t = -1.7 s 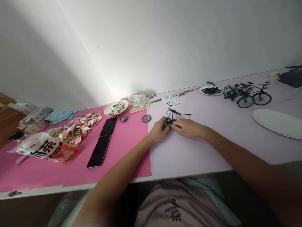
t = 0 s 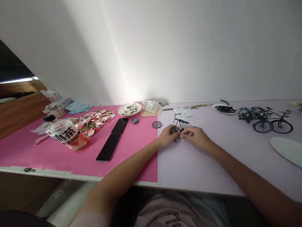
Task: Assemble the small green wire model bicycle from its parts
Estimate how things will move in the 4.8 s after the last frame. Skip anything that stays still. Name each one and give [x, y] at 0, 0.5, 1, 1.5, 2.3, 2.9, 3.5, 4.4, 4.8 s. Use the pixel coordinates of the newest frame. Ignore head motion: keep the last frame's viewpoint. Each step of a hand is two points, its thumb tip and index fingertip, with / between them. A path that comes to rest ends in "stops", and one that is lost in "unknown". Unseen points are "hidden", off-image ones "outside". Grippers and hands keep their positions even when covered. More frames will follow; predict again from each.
left hand: [180, 134]/[178, 130] [181, 134]/[179, 131] [181, 135]/[179, 130] [181, 135]/[179, 130] [181, 134]/[179, 130] [181, 132]/[177, 128] [178, 127]/[175, 124] [184, 133]/[177, 125] [181, 132]/[175, 125]
right hand: [181, 135]/[180, 137] [180, 133]/[191, 140] [181, 137]/[189, 141] [184, 149]/[186, 147] [186, 140]/[186, 142] [185, 136]/[184, 137] [182, 135]/[178, 135] [182, 131]/[183, 135] [183, 129]/[184, 129]

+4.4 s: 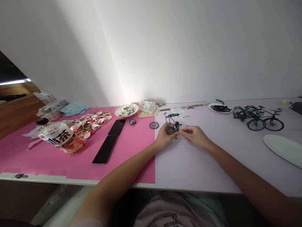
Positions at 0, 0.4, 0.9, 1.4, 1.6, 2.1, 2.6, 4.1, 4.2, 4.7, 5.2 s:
right hand: [179, 132]/[180, 135] [180, 129]/[181, 129] [179, 130]/[180, 128] [180, 132]/[179, 132] [181, 132]/[179, 133] [178, 132]/[176, 133] [179, 133]/[178, 134] [180, 132]/[189, 138] [180, 132]/[188, 139] [180, 133]/[187, 140] [179, 134]/[186, 142]

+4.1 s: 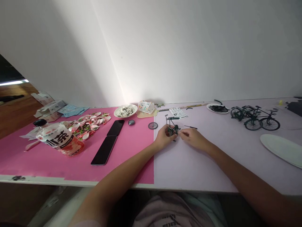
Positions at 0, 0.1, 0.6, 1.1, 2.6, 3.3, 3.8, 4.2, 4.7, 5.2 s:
right hand: [179, 133]/[187, 139] [179, 132]/[186, 139] [179, 133]/[185, 141] stops

